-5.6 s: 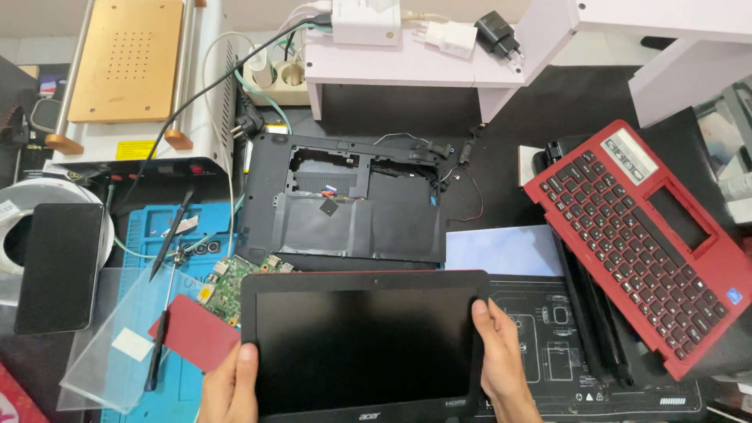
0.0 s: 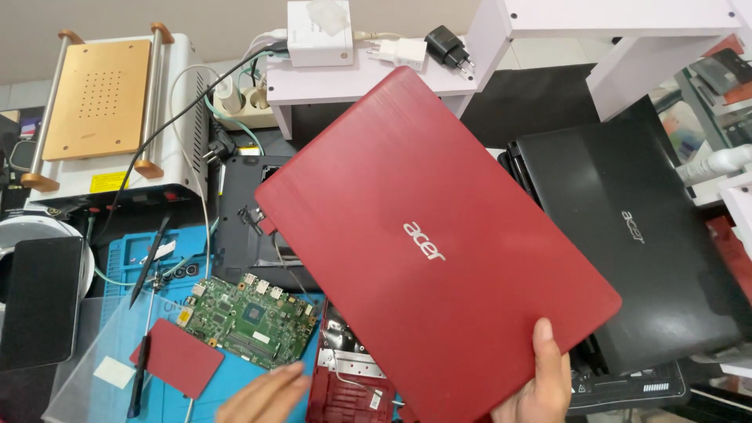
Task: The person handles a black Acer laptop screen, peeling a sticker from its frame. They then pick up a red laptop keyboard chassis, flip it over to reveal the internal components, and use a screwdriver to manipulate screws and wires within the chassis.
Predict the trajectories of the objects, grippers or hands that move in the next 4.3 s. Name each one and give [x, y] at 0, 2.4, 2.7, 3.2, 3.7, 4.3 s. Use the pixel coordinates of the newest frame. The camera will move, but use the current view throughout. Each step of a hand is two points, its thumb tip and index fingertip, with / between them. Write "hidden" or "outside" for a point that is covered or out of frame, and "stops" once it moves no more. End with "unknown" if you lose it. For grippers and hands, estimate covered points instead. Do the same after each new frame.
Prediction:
Acer laptop screen with black bezel and red lid: [435, 247] [244, 294] [257, 289] [248, 292] [268, 252] [268, 252]
red laptop keyboard chassis: [358, 382] [461, 378] [391, 343] [403, 297] [322, 289] [303, 289]
left hand: [327, 397]/[326, 378] [148, 357]/[155, 342] [185, 340]/[195, 332] [215, 340]/[208, 334] [148, 392]/[189, 351] [174, 292]/[178, 274]
right hand: [540, 329]/[532, 289] [489, 351]/[506, 324] [476, 295]/[485, 291] [495, 285]/[475, 282] [397, 349]/[406, 314] [436, 331]/[431, 299]

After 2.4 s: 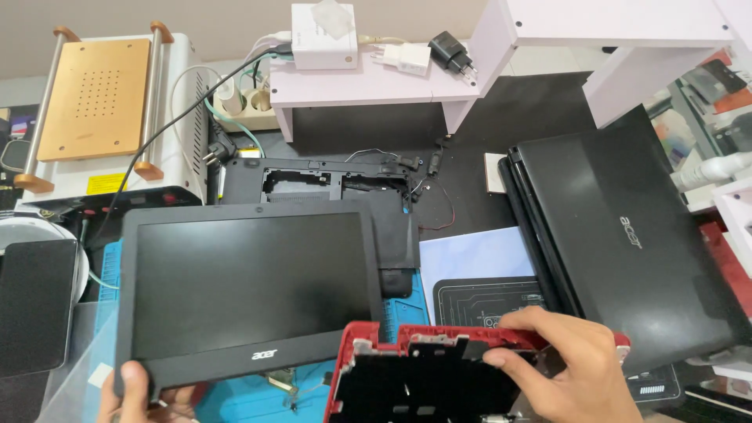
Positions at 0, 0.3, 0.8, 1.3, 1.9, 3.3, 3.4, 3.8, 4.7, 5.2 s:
Acer laptop screen with black bezel and red lid: [249, 294] [265, 289] [253, 292] [276, 252] [276, 252] [276, 252] [276, 252] [251, 311] [377, 381] [352, 352]
red laptop keyboard chassis: [458, 382] [389, 346] [401, 301] [319, 291] [299, 291] [318, 326] [311, 337] [324, 326] [373, 331] [348, 325]
left hand: [139, 359]/[146, 344] [178, 342]/[188, 334] [209, 343]/[202, 336] [139, 395]/[181, 353] [168, 293]/[173, 274] [272, 252]/[254, 198] [307, 255]/[305, 207] [293, 296]/[312, 272] [228, 374]/[227, 344] [244, 335]/[231, 324]
right hand: [487, 356]/[504, 329] [474, 299]/[482, 296] [493, 289]/[473, 286] [395, 353]/[403, 318] [433, 335]/[428, 303] [415, 335]/[420, 296] [422, 335]/[423, 298] [488, 307]/[435, 278] [466, 299]/[454, 289] [416, 287]/[442, 294]

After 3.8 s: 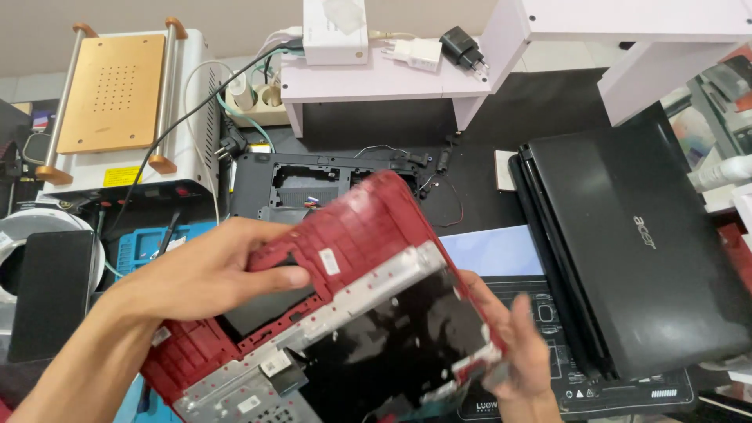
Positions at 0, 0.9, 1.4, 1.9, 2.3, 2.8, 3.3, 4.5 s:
Acer laptop screen with black bezel and red lid: [268, 305] [390, 381] [367, 356] [365, 340] [367, 337] [367, 341] [371, 340] [368, 353]
red laptop keyboard chassis: [335, 323] [384, 330] [359, 324] [359, 316] [362, 315] [360, 314] [364, 319] [368, 329]
left hand: [306, 293]/[324, 270] [240, 369]/[239, 339] [256, 332]/[243, 320] [263, 253]/[234, 227] [264, 242]/[249, 225] [266, 242]/[249, 228] [271, 243]/[254, 228] [269, 245]/[256, 230]
right hand: [500, 305]/[446, 276] [476, 298]/[465, 288] [426, 285]/[453, 293] [414, 246]/[430, 205] [414, 247]/[425, 214] [423, 240]/[432, 229] [428, 243]/[430, 231] [442, 251]/[436, 240]

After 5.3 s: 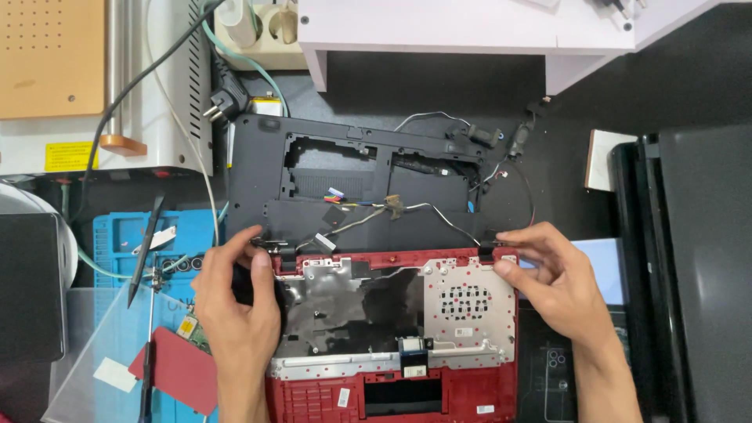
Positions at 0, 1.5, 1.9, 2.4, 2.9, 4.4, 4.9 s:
Acer laptop screen with black bezel and red lid: [402, 396] [400, 404] [400, 404] [397, 380] [402, 405] [386, 375] [391, 374]
red laptop keyboard chassis: [394, 343] [390, 354] [390, 354] [388, 329] [395, 347] [382, 313] [385, 315]
left hand: [264, 257]/[255, 234] [283, 320]/[253, 285] outside/[298, 383] [268, 386]/[267, 371] unknown
right hand: [500, 267]/[503, 240] [502, 329]/[521, 267] outside/[476, 388] [499, 422]/[535, 342] outside/[523, 398] [486, 367]/[512, 305] [493, 374]/[501, 308]

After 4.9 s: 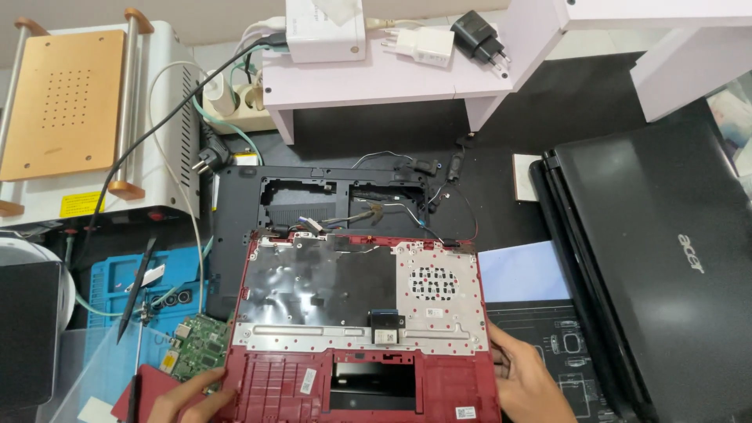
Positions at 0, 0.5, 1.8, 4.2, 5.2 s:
Acer laptop screen with black bezel and red lid: [372, 384] [379, 376] [398, 374] [392, 396] [387, 392]
red laptop keyboard chassis: [362, 329] [369, 323] [383, 322] [379, 339] [378, 336]
left hand: [228, 410]/[232, 391] [275, 404]/[250, 361] outside/[230, 387] [271, 415]/[240, 394] [269, 269]/[256, 240]
right hand: [461, 368]/[465, 311] [482, 360]/[478, 310] [507, 418]/[508, 369] [483, 416]/[481, 370] [474, 385]/[481, 344]

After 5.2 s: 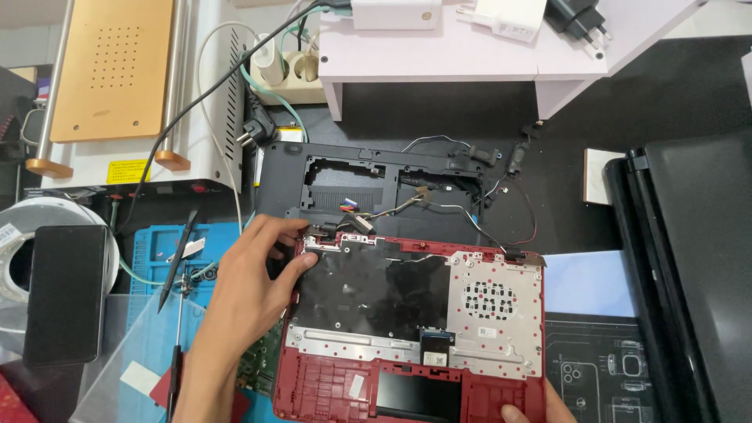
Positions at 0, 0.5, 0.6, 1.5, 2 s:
Acer laptop screen with black bezel and red lid: [418, 395] [417, 393] [417, 392] [420, 394] [407, 382]
red laptop keyboard chassis: [414, 335] [413, 333] [413, 332] [416, 335] [395, 330]
left hand: [311, 256]/[300, 224] [314, 255]/[301, 229] [314, 258]/[302, 227] [287, 292]/[276, 260] [273, 368]/[263, 346]
right hand: [506, 395]/[516, 352] [503, 391]/[518, 351] [503, 390]/[518, 351] [503, 395]/[524, 352] [489, 388]/[524, 333]

